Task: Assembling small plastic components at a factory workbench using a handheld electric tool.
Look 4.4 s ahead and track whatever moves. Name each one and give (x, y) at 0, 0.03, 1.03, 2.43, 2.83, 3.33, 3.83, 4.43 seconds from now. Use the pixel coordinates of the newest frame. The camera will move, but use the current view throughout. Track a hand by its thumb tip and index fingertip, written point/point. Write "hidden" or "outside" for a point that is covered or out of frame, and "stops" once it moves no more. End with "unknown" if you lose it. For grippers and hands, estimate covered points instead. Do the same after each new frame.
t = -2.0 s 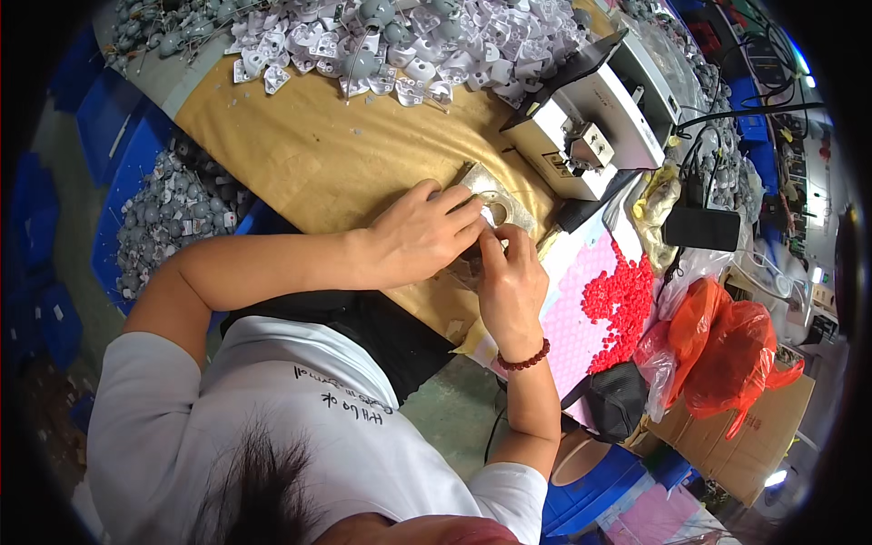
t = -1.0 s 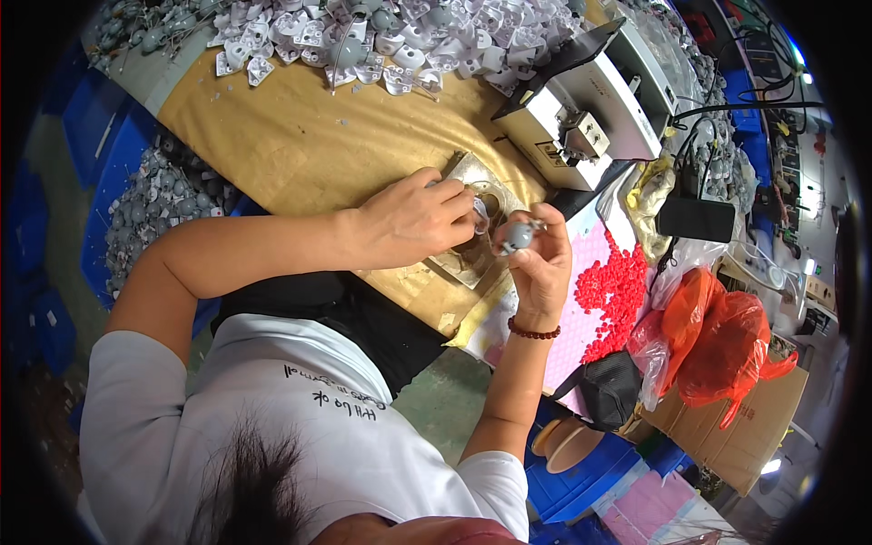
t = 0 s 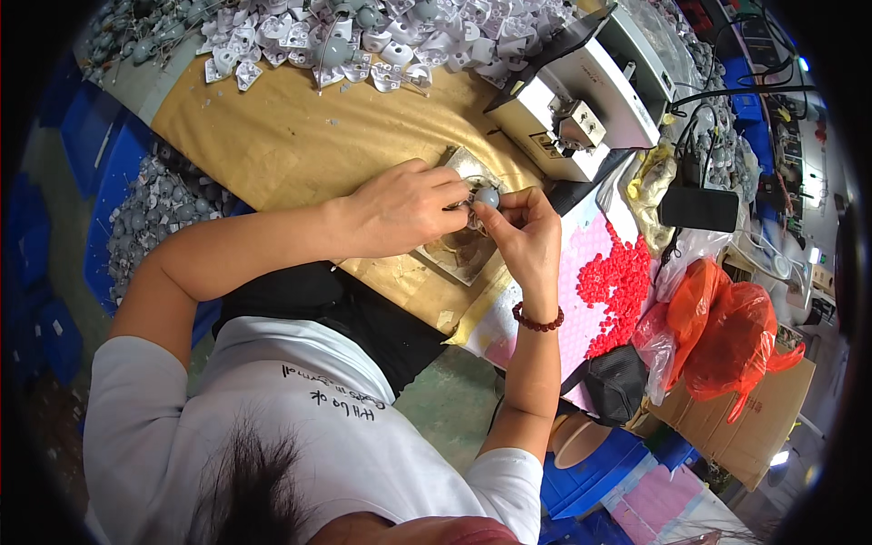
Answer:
black electric screwdriver: (579, 189) (579, 189) (644, 196) (643, 255) (627, 274) (644, 239) (621, 198) (621, 198)
gray wired plastic ball component: (485, 199) (485, 201) (487, 184) (487, 197) (491, 196) (485, 200) (481, 213) (218, 238)
white plastic housing: (471, 213) (471, 213) (479, 218) hidden hidden (477, 218) (362, 228) (229, 248)
left hand: (434, 230)/(453, 214) (435, 230)/(454, 214) (461, 216)/(478, 198) (461, 215)/(474, 200) (463, 216)/(476, 201) (460, 216)/(478, 194) (459, 224)/(482, 203) (214, 248)/(228, 233)
right hand: (480, 207)/(501, 210) (480, 208)/(501, 211) (637, 180)/(677, 192) (528, 204)/(637, 176) (504, 213)/(604, 177) (596, 199)/(654, 186) (504, 206)/(511, 197) (609, 228)/(607, 217)

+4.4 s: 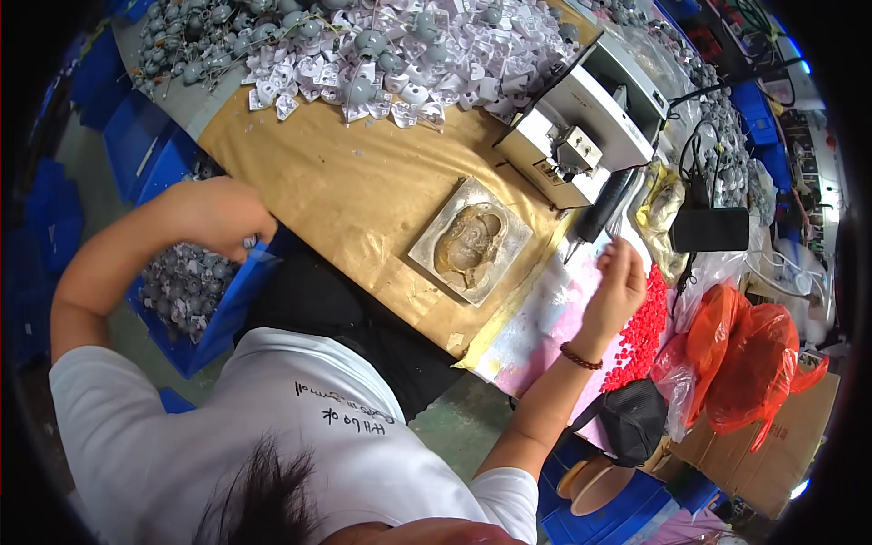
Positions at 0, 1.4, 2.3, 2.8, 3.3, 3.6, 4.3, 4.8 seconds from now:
gray wired plastic ball component: hidden hidden (377, 45) (450, 44) (514, 62) (464, 73) (431, 248) (430, 265)
white plastic housing: hidden (424, 208) (476, 231) (481, 238) (479, 235) stops
left hand: (248, 252)/(262, 241) (422, 228)/(429, 207) (383, 63)/(392, 27) (439, 68)/(477, 20) (492, 105)/(549, 60) (468, 103)/(502, 62) (438, 280)/(461, 244) (434, 282)/(449, 254)
right hand: (617, 252)/(614, 242) (614, 276)/(617, 273) (479, 251)/(481, 240) (497, 247)/(517, 222) (506, 246)/(527, 220) (531, 242)/(552, 220) (505, 271)/(505, 244) (490, 256)/(484, 233)

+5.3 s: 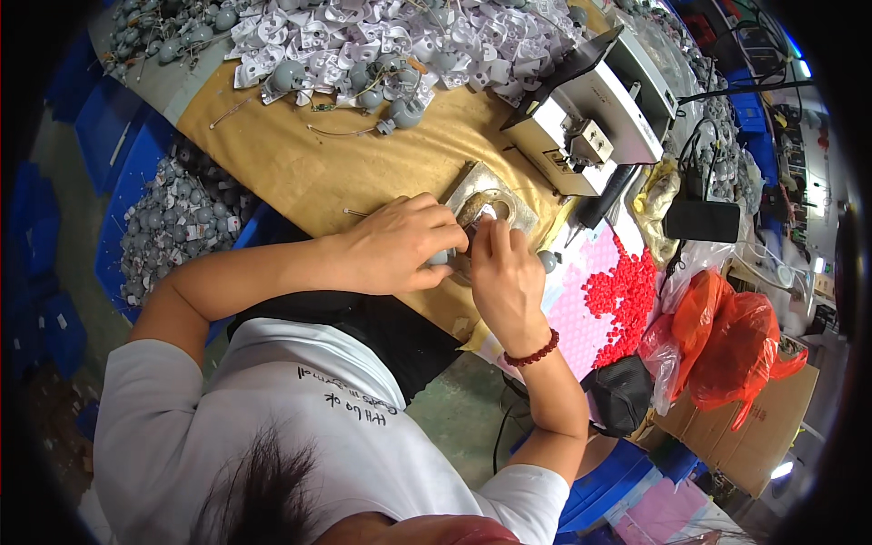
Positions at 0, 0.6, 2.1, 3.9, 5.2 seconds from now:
black electric screwdriver: (608, 195) (608, 195) (608, 195) (608, 195) (722, 201)
gray wired plastic ball component: (439, 255) (438, 240) (464, 190) (501, 215) (505, 206)
white plastic housing: (486, 214) (485, 220) (486, 218) (489, 227) (494, 232)
left hand: (442, 273)/(454, 248) (442, 259)/(452, 236) (472, 210)/(482, 190) (455, 237)/(473, 226) (480, 229)/(497, 211)
right hand: (488, 255)/(488, 228) (493, 250)/(492, 223) (499, 258)/(488, 223) (493, 229)/(511, 219) (685, 152)/(749, 159)

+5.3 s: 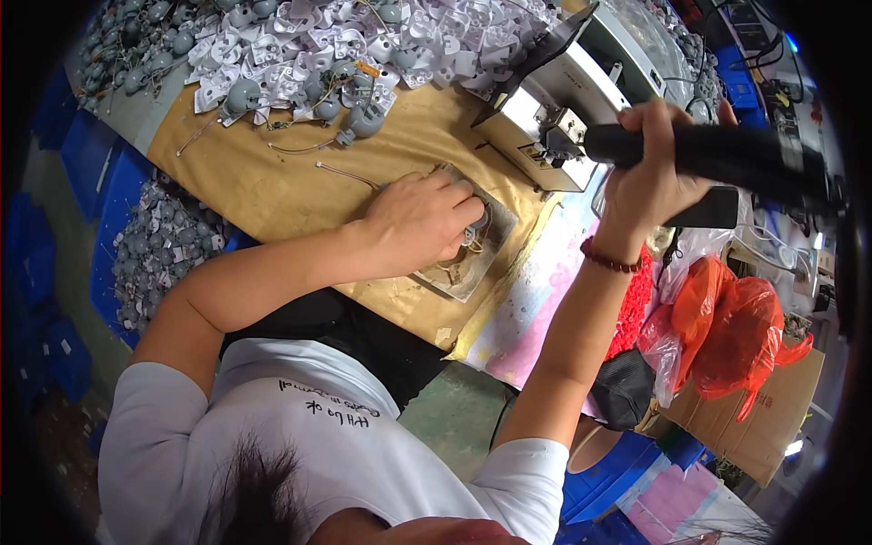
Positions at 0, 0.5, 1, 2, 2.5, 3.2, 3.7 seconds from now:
black electric screwdriver: (704, 154) (641, 211) (629, 261) (634, 213) (583, 189) stops
left hand: (454, 235)/(469, 214) (452, 236)/(463, 218) (453, 233)/(466, 216) (454, 233)/(469, 206) (454, 239)/(474, 218) (212, 204)/(211, 181) (289, 56)/(304, 33)
right hand: (646, 102)/(714, 99) (544, 184)/(634, 141) (507, 219)/(602, 176) (614, 196)/(637, 189) (502, 209)/(503, 205) (546, 235)/(539, 229) (619, 289)/(621, 282)

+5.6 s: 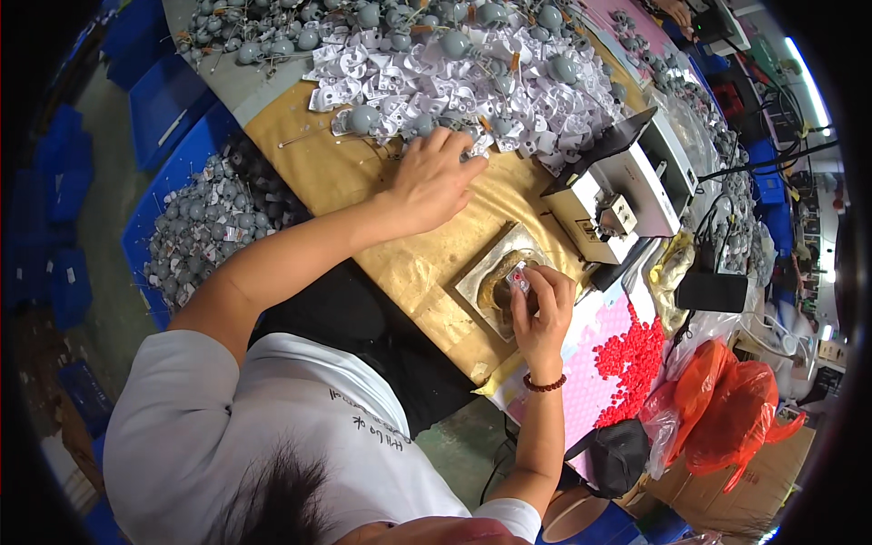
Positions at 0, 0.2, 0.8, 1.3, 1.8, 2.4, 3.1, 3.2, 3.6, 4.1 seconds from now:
gray wired plastic ball component: (461, 154) (464, 154) (464, 166) (468, 306) (474, 296) (523, 302) (574, 308) (576, 293) (535, 276) (529, 273)
left hand: (465, 193)/(478, 169) (464, 182)/(480, 168) (499, 129)/(517, 147) (521, 282)/(526, 296) (480, 309)/(495, 293) (487, 290)/(517, 274) (493, 288)/(512, 277) (493, 290)/(513, 278) (485, 291)/(506, 280) (511, 282)/(526, 267)
right hand: (520, 291)/(528, 275) (538, 294)/(544, 281) (553, 295)/(558, 283) (530, 306)/(531, 280) (525, 297)/(522, 275) (518, 314)/(518, 283) (555, 309)/(574, 299) (565, 301)/(586, 285) (528, 288)/(538, 264) (549, 273)/(573, 248)

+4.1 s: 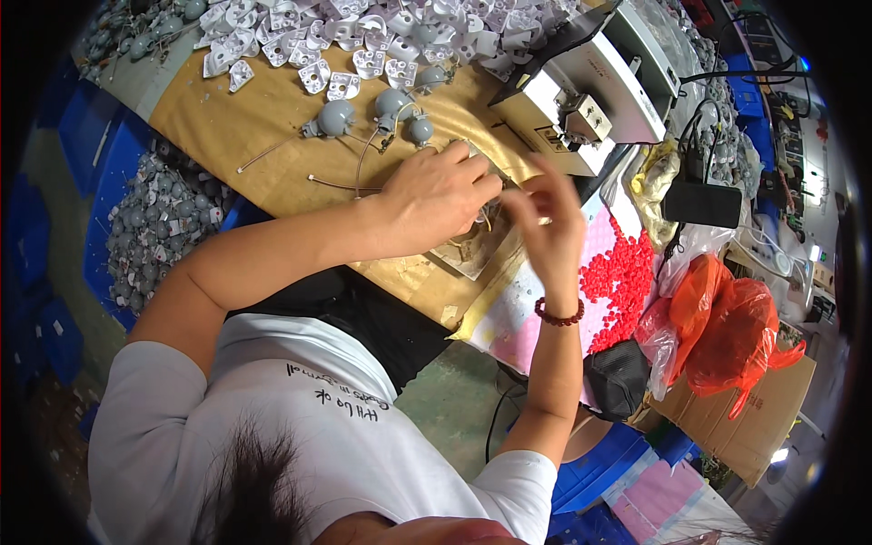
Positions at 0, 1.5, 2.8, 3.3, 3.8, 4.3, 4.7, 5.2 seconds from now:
black electric screwdriver: (598, 177) (654, 210) (644, 206) (612, 187) stops
gray wired plastic ball component: (486, 198) (490, 197) (490, 192) (492, 206) (356, 209) hidden hidden hidden
white plastic housing: (480, 215) (479, 214) (480, 209) (478, 219) (350, 243) hidden hidden hidden
white plastic housing: hidden hidden hidden hidden hidden hidden (325, 58) (479, 210)
left hand: (467, 210)/(482, 191) (466, 212)/(480, 194) (464, 209)/(483, 182) (469, 216)/(489, 195) (323, 246)/(343, 191) (259, 117)/(275, 96) (317, 78)/(332, 52) (468, 221)/(485, 196)
right hand: (512, 194)/(536, 161) (587, 170)/(668, 142) (632, 178)/(648, 166) (525, 191)/(527, 186) (591, 198)/(580, 186) (604, 242)/(598, 234) (596, 279)/(598, 271) (578, 274)/(579, 269)

